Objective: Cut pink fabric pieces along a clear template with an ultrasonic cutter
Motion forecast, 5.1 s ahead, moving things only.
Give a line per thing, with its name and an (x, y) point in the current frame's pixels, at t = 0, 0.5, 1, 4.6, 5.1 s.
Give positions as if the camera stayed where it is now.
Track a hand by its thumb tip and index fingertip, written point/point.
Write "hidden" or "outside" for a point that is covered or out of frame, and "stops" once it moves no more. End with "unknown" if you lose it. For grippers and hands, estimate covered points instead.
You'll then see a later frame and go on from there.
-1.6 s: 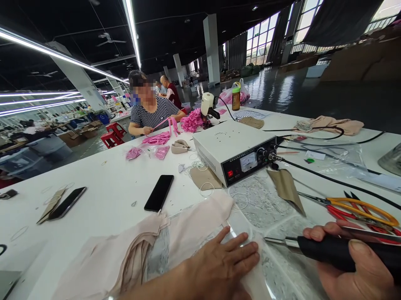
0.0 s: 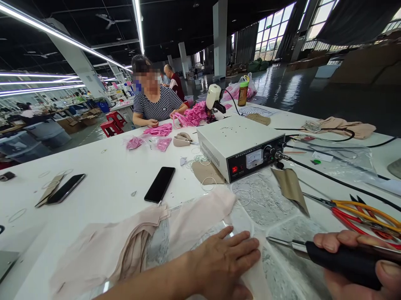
black-handled ultrasonic cutter: (338, 259) (333, 257) (327, 254) (345, 264) (352, 268)
left hand: outside/(263, 253) outside/(263, 254) outside/(261, 254) (255, 296)/(262, 265) (254, 296)/(262, 265)

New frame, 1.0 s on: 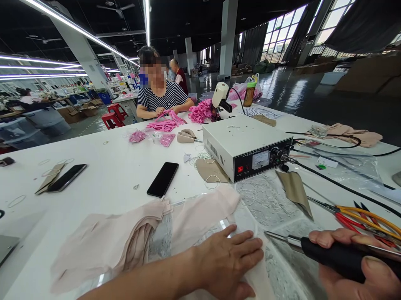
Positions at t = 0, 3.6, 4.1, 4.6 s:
black-handled ultrasonic cutter: (335, 256) (355, 267) (360, 271) (362, 271)
left hand: (257, 299)/(265, 252) (259, 293)/(265, 264) stops
right hand: (351, 254)/(356, 247) (362, 253)/(348, 246) (369, 260)/(359, 250) (370, 257)/(363, 251)

